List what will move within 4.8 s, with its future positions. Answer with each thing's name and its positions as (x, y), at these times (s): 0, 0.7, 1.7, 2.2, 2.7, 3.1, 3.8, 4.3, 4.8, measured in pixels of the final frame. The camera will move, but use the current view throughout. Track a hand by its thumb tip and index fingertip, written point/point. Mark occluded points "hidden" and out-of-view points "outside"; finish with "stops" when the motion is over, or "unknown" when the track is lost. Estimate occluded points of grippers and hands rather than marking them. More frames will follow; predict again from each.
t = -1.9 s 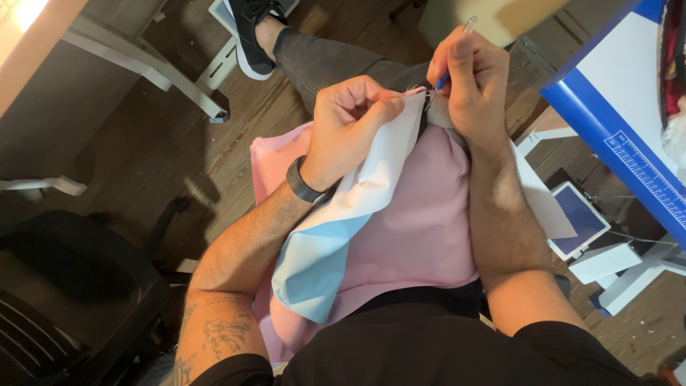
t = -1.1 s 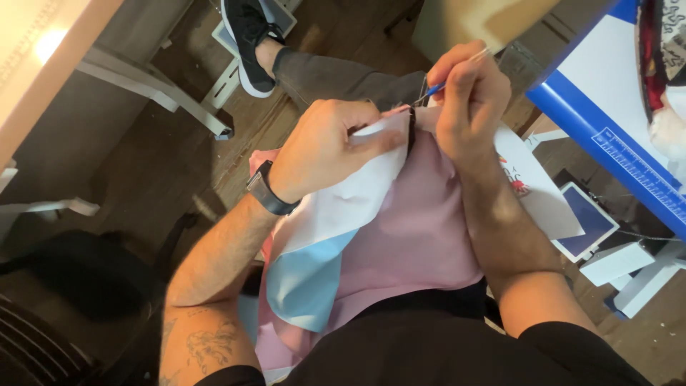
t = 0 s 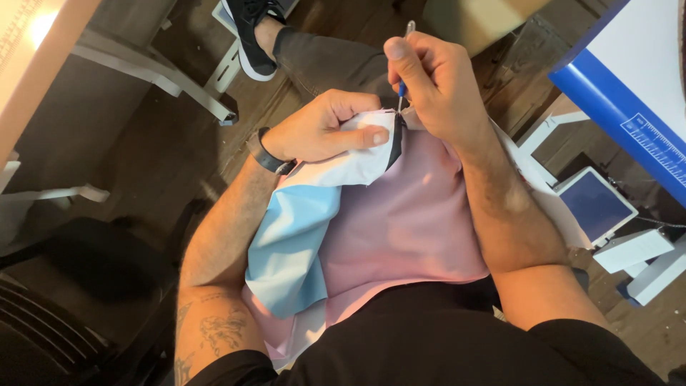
blue-handled seam ripper: (403, 84) (411, 74) (415, 72) (418, 76) (421, 77) (419, 70) (410, 74) (412, 71) (424, 58)
pink, white and blue fabric piece: (375, 214) (390, 225) (377, 210) (374, 208) (373, 211) stops
left hand: (381, 135)/(375, 141) (412, 170)/(383, 151) (366, 140)/(361, 135) (362, 133)/(346, 132) (364, 134)/(348, 136) (392, 143)/(376, 107) (379, 118)/(381, 104) (371, 112)/(369, 102) (385, 121)/(368, 102)
right hand: (393, 44)/(401, 84) (404, 29)/(409, 69) (396, 36)/(405, 14) (410, 33)/(421, 32) (417, 30)/(423, 23) (425, 35)/(417, 1) (405, 49)/(402, 31) (431, 42)/(427, 23) (463, 35)/(451, 8)

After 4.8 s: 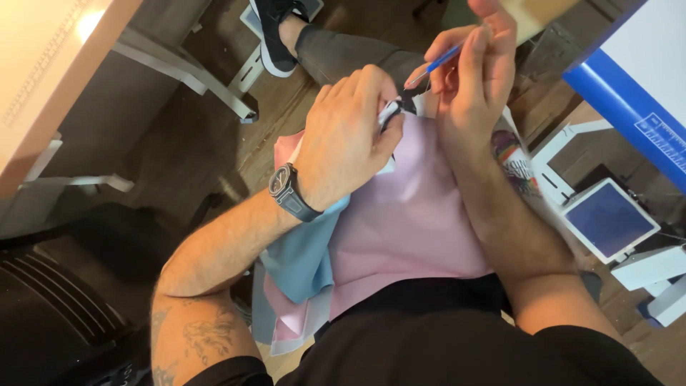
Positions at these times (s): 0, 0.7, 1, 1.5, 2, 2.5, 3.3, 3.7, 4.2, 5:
blue-handled seam ripper: (443, 60) (434, 63) (424, 75) (428, 58) (411, 59) (409, 69) (403, 73) (410, 66) (409, 67) (402, 69)
pink, white and blue fabric piece: (384, 209) (387, 202) (394, 197) (396, 197) (385, 210) (383, 210) (385, 209) (385, 208) (384, 210) (381, 212)
left hand: (402, 120)/(387, 100) (380, 101)/(360, 119) (375, 98)/(373, 103) (383, 111)/(375, 110) (392, 126)/(395, 115) (389, 130)/(392, 127) (391, 132)/(394, 126) (388, 129)/(384, 131) (387, 131)/(382, 129) (380, 130)/(377, 131)
right hand: (483, 37)/(471, 11) (463, 34)/(444, 32) (443, 55)/(436, 50) (455, 24)/(435, 10) (457, 15)/(425, 8) (420, 24)/(415, 20) (406, 32)/(402, 25) (421, 22)/(417, 18) (416, 25)/(413, 21) (412, 26)/(410, 22)

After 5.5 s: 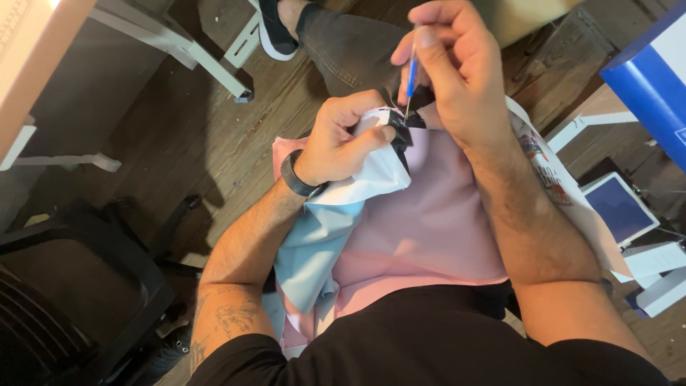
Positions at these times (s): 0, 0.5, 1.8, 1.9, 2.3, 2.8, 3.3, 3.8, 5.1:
blue-handled seam ripper: (413, 73) (410, 72) (414, 66) (413, 66) (411, 61) stops
left hand: (387, 130)/(385, 133) (384, 126)/(377, 136) (378, 112)/(372, 127) (379, 111)/(373, 128) (379, 109)/(376, 125) stops
right hand: (419, 35)/(415, 26) (422, 30)/(422, 22) (432, 20)/(432, 14) (432, 19)/(432, 13) (426, 16)/(424, 15) (429, 16)/(428, 8) (421, 15)/(421, 12) (426, 11)/(425, 7) (416, 14)/(409, 6)

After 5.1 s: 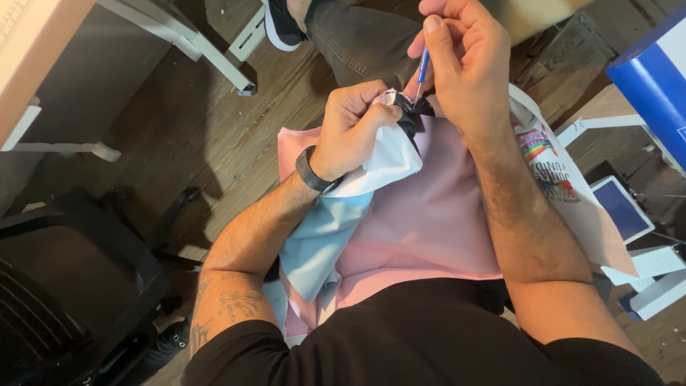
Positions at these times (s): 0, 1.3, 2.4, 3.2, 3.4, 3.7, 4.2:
blue-handled seam ripper: (424, 62) (432, 56) (444, 57) (437, 69) (438, 79) (453, 71) (517, 64)
pink, white and blue fabric piece: (393, 210) (391, 213) (424, 210) (414, 201) (415, 201) (420, 201) (447, 209)
left hand: (388, 108)/(387, 124) (382, 117)/(376, 124) (398, 119)/(417, 88) (410, 91)/(400, 92) (407, 84)/(396, 91) (416, 80)/(408, 82) (454, 79)/(451, 73)
right hand: (431, 20)/(424, 12) (465, 9)/(455, 7) (456, 33)/outside (434, 51)/(462, 25) (420, 85)/(455, 63) (476, 46)/(487, 34) (561, 48)/(552, 33)

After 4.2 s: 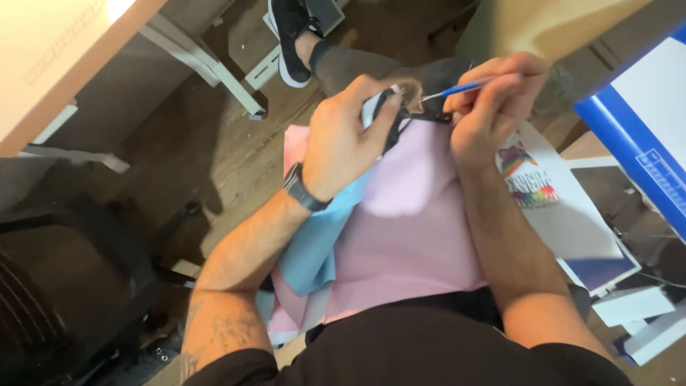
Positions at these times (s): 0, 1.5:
blue-handled seam ripper: (463, 88) (422, 103)
pink, white and blue fabric piece: (391, 212) (382, 202)
left hand: (402, 94)/(401, 88) (370, 89)/(364, 88)
right hand: (497, 77)/(493, 64) (415, 115)/(423, 96)

